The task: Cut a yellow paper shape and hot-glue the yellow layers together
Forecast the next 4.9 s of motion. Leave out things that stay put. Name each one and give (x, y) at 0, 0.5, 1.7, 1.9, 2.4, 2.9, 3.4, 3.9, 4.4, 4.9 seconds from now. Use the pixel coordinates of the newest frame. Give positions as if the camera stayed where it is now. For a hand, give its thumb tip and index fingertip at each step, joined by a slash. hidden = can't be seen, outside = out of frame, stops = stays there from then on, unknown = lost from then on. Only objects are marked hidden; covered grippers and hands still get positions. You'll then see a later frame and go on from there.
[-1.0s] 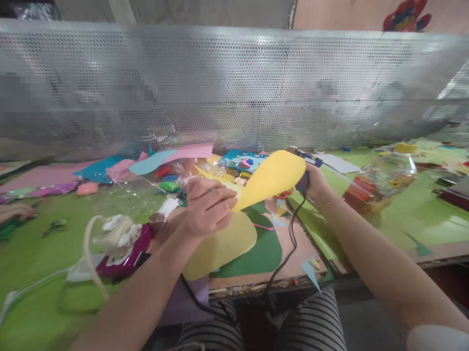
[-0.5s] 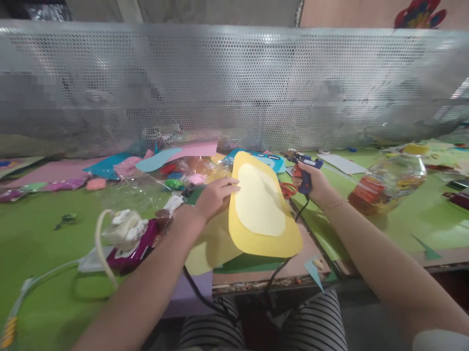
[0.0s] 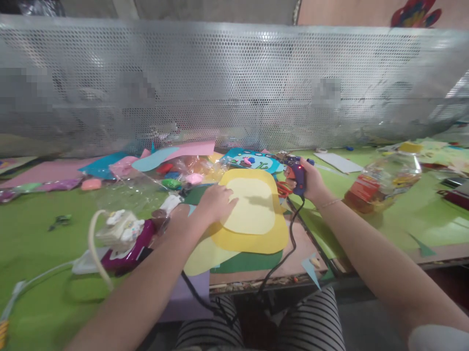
dark blue hot glue gun: (295, 169) (292, 172) hidden hidden (278, 195) (284, 178) stops
left hand: (236, 201)/(233, 199) (255, 231)/(259, 217) (242, 197)/(234, 205) (244, 198)/(235, 206) (247, 201)/(245, 213) (256, 224)/(261, 209) (250, 218)/(255, 209) (255, 236)/(258, 215) (243, 229)/(258, 217) (244, 228)/(258, 218)
right hand: (297, 159)/(291, 168) (287, 171)/(285, 175) unknown

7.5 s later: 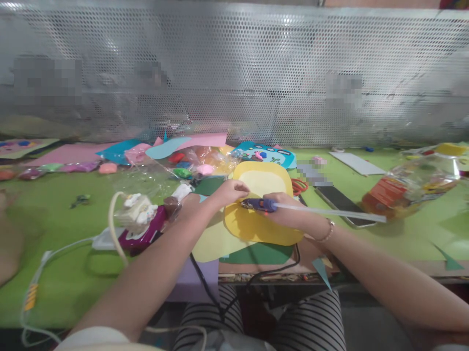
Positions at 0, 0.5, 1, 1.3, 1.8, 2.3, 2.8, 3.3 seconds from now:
dark blue hot glue gun: (262, 205) (268, 206) (284, 204) (285, 205) (307, 170) (319, 160) (320, 159) (315, 160)
left hand: (248, 196)/(249, 195) (247, 196)/(249, 196) (245, 197)/(246, 198) (244, 198)/(245, 203) (263, 211)/(265, 196) (264, 207)/(265, 188) (262, 214)/(262, 197) (256, 224)/(257, 203)
right hand: (262, 211)/(264, 212) (268, 213)/(268, 216) (285, 220)/(270, 210) (286, 223)/(272, 214) (298, 179)/(298, 188) (305, 162)/(307, 169) (308, 159)/(311, 169) (302, 164)/(307, 173)

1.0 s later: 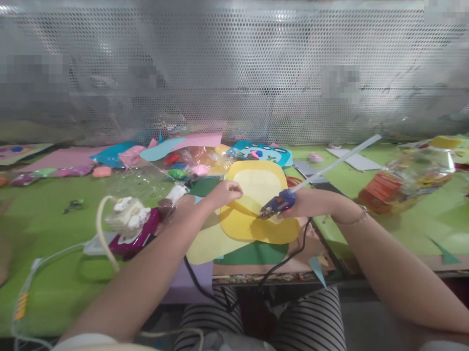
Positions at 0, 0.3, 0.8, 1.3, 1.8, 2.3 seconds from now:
dark blue hot glue gun: (279, 203) (279, 204) (300, 168) (313, 157) (313, 156) (309, 158)
left hand: (240, 197)/(241, 198) (239, 198)/(240, 203) (258, 211)/(260, 195) (260, 207)/(260, 187) (258, 214)/(258, 197) (252, 224)/(253, 203)
right hand: (280, 219)/(265, 210) (281, 222)/(267, 214) (291, 178)/(292, 187) (298, 159)/(301, 166) (301, 157)/(305, 167) (296, 162)/(301, 171)

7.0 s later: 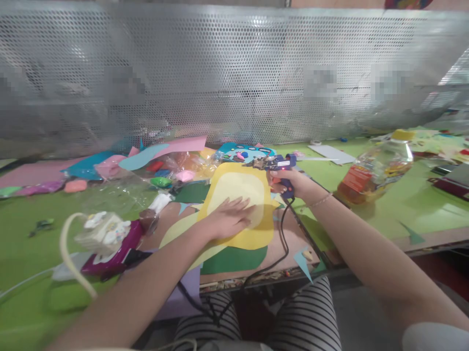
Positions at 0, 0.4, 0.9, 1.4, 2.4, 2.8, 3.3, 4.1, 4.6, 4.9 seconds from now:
dark blue hot glue gun: (279, 165) (277, 166) (280, 163) (282, 161) (284, 160) (284, 160) (283, 161) (278, 173) (259, 202) (259, 202)
left hand: (251, 218)/(255, 204) (257, 227)/(262, 207) (260, 225)/(261, 202) (261, 231)/(258, 214) (249, 225)/(260, 220) (247, 221)/(253, 217) (239, 214)/(240, 218) (233, 222)/(241, 222) (233, 218)/(240, 216) (231, 219)/(240, 217)
right hand: (271, 176)/(272, 182) (267, 172)/(269, 179) (269, 170)/(271, 179) (273, 168)/(276, 176) (275, 166)/(278, 174) (274, 166)/(274, 174) (273, 167)/(274, 174) (274, 184)/(276, 190) (261, 216)/(258, 216) unknown

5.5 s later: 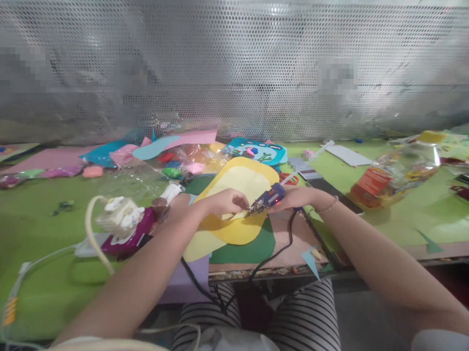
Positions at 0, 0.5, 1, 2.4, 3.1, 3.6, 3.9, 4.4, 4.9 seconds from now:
dark blue hot glue gun: (270, 198) (278, 187) (281, 185) (293, 171) (275, 188) (273, 190) (276, 189) (285, 180) (293, 163)
left hand: (238, 213)/(248, 211) (249, 221)/(240, 209) (248, 217)/(236, 205) (248, 214)/(252, 212) (243, 205)/(245, 207) (242, 206)/(246, 207) stops
right hand: (270, 213)/(262, 210) (279, 199)/(286, 204) (282, 197)/(287, 201) (291, 183)/(292, 189) (275, 200)/(283, 204) (273, 204)/(273, 205) (278, 204)/(268, 199) (283, 194)/(282, 189) (281, 172)/(285, 168)

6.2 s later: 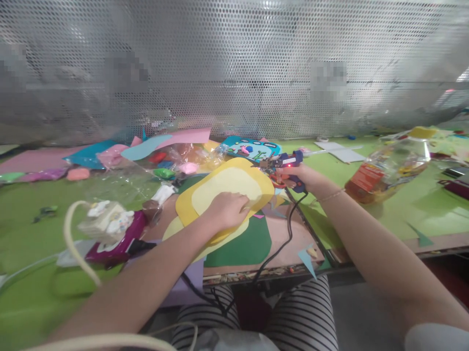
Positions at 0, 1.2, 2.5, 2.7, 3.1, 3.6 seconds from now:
dark blue hot glue gun: (287, 163) (274, 184) (275, 191) (275, 192) (278, 170) (277, 168)
left hand: (248, 210)/(247, 207) (242, 202)/(244, 207) (245, 203)/(245, 207) (245, 204)/(245, 207) (247, 204)/(248, 212) (248, 207)/(254, 200)
right hand: (277, 172)/(281, 178) (274, 197)/(283, 201) unknown

